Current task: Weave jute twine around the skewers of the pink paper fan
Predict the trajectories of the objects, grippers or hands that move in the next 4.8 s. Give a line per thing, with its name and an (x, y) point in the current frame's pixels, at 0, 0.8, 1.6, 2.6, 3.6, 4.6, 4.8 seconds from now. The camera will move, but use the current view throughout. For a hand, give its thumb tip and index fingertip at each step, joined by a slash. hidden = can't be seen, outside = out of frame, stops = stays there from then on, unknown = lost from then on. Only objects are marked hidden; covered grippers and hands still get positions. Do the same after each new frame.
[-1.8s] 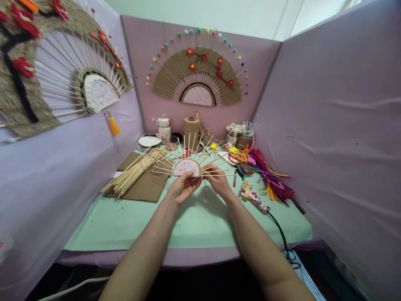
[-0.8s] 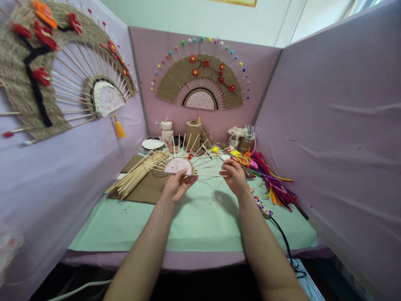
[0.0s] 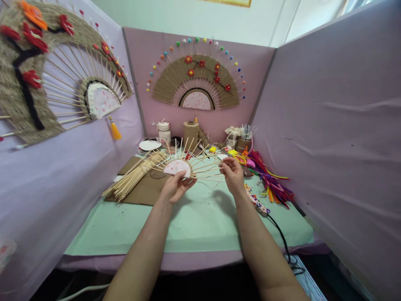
pink paper fan with skewers: (179, 166) (197, 173) (186, 168) (188, 169) (191, 170) (198, 176) (198, 176)
strand of jute twine: (217, 164) (210, 173) (203, 175) (203, 175) (205, 175) (211, 172) (211, 172)
left hand: (186, 172)/(185, 169) (203, 182)/(206, 179) (193, 173)/(192, 172) (195, 175)/(196, 173) (196, 177)/(199, 174) (202, 184)/(207, 183) (202, 185)/(208, 184)
right hand: (223, 164)/(225, 160) (203, 174)/(204, 175) (202, 176)/(203, 175) (203, 177)/(205, 176) (203, 177)/(203, 178) (206, 173)/(209, 176) (206, 173)/(208, 176)

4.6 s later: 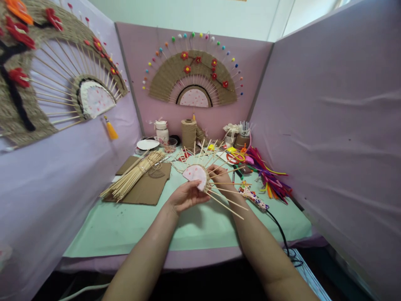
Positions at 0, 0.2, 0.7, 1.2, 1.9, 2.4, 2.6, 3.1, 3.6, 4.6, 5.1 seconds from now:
pink paper fan with skewers: (197, 175) (197, 175) (187, 169) (182, 169) (200, 176) (197, 176) (195, 176) (198, 177) (190, 173) (203, 185) (187, 177)
strand of jute twine: (209, 170) (209, 170) (213, 170) (222, 160) (210, 169) (208, 170) (208, 171) (212, 167) (224, 160) (205, 169) (205, 169)
left hand: (200, 182)/(205, 181) (201, 183)/(206, 182) (193, 176)/(195, 172) (188, 175)/(187, 174) (206, 186)/(209, 182) (207, 187)/(208, 178) (206, 186)/(207, 177) (206, 189)/(209, 181) (198, 183)/(200, 174) (208, 198)/(212, 190) (190, 178)/(195, 176)
right hand: (205, 171)/(207, 174) (204, 171)/(207, 174) (214, 166)/(215, 169) (226, 160)/(228, 157) (201, 173)/(201, 174) (202, 172)/(203, 174) (205, 168)/(207, 174) (211, 163)/(212, 169) (226, 159)/(225, 160) (200, 174)/(201, 175) (208, 165)/(206, 169)

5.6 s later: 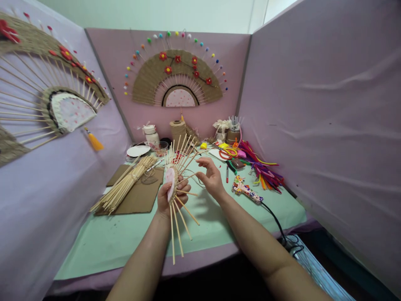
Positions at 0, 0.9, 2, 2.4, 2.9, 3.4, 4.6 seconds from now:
pink paper fan with skewers: (172, 182) (174, 182) (177, 182) (187, 188) (188, 185) (181, 182) (194, 194)
strand of jute twine: (195, 175) (207, 159) (190, 176) (197, 173) (200, 170) (214, 158) (192, 171)
left hand: (172, 183)/(177, 181) (175, 183)/(180, 180) (180, 186)/(187, 182) (190, 194)/(196, 189) (193, 192)/(198, 186) (186, 187)/(190, 183) (198, 204)/(206, 198)
right hand: (197, 172)/(196, 162) (214, 159)/(212, 158) (196, 178)/(188, 178) (196, 171)/(197, 175) (199, 167)/(200, 172) (217, 158)/(217, 156) (191, 174)/(192, 174)

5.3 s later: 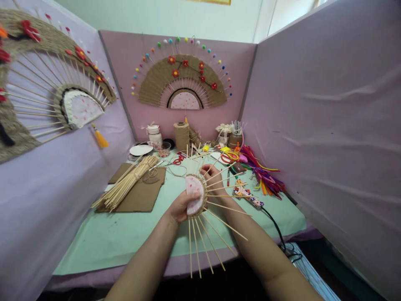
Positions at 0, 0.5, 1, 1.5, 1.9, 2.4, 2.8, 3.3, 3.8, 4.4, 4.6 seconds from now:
pink paper fan with skewers: (196, 194) (193, 191) (188, 187) (192, 190) (197, 196) (197, 195) (199, 197) (197, 197) (199, 199) (202, 202) (202, 201)
strand of jute twine: (200, 170) (213, 161) (219, 160) (218, 160) (198, 172) (201, 171) (203, 170) (221, 159) (223, 160) (194, 177) (199, 173)
left hand: (202, 195)/(206, 193) (199, 191)/(203, 187) (192, 184)/(195, 185) (196, 190)/(200, 190) (201, 196)/(205, 196) (199, 190)/(205, 195) (202, 194)/(208, 197) (200, 192)/(205, 193) (202, 196)/(209, 197) (207, 200)/(209, 198) (206, 198)/(208, 198)
right hand: (201, 169)/(201, 170) (214, 160)/(216, 161) (224, 162)/(226, 159) (218, 160)/(222, 159) (195, 175)/(197, 175) (200, 171)/(202, 170) (201, 170)/(204, 169) (228, 160)/(229, 153) (228, 157)/(231, 156) (191, 180)/(194, 180) (198, 172)/(200, 173)

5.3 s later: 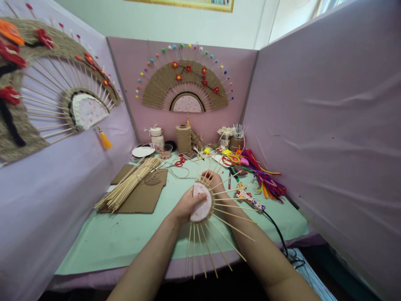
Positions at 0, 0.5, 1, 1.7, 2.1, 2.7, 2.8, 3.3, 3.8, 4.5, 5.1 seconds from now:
pink paper fan with skewers: (203, 202) (202, 203) (206, 208) (202, 207) (202, 208) (204, 215) (203, 214) (201, 210) (188, 190) stops
strand of jute twine: (202, 176) (206, 174) (205, 173) (223, 161) (225, 163) (194, 180) (194, 179) (204, 173) (210, 178) (210, 178) (218, 169)
left hand: (208, 194)/(206, 189) (202, 187)/(203, 190) (207, 193)/(206, 192) (205, 193)/(204, 193) (206, 195)/(205, 195) (209, 201)/(210, 199) (208, 200)/(209, 198) (204, 194)/(205, 194) (184, 179)/(188, 179) stops
right hand: (200, 177)/(201, 177) (205, 172)/(206, 173) (205, 172)/(205, 171) (226, 163)/(229, 157) (227, 163)/(231, 158) (194, 181)/(195, 177) (193, 182)/(195, 177) (205, 172)/(206, 170) (215, 164)/(216, 170) (216, 164)/(219, 172) (230, 158)/(231, 160)

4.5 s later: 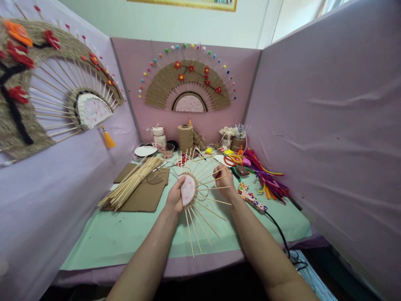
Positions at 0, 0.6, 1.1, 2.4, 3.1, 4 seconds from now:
pink paper fan with skewers: (189, 190) (188, 191) (197, 201) (203, 211) (205, 217) (206, 206)
strand of jute twine: (212, 177) (220, 169) (229, 181) (203, 180) (222, 166) (200, 178)
left hand: (186, 178)/(189, 178) (186, 178)/(189, 179) (198, 189)/(200, 189) (208, 198)/(210, 191) (212, 204)/(213, 199) (210, 193)/(207, 190)
right hand: (218, 164)/(220, 171) (232, 158)/(233, 160) outside/(363, 185) (204, 176)/(206, 178) (226, 162)/(230, 159) (202, 179)/(201, 179)

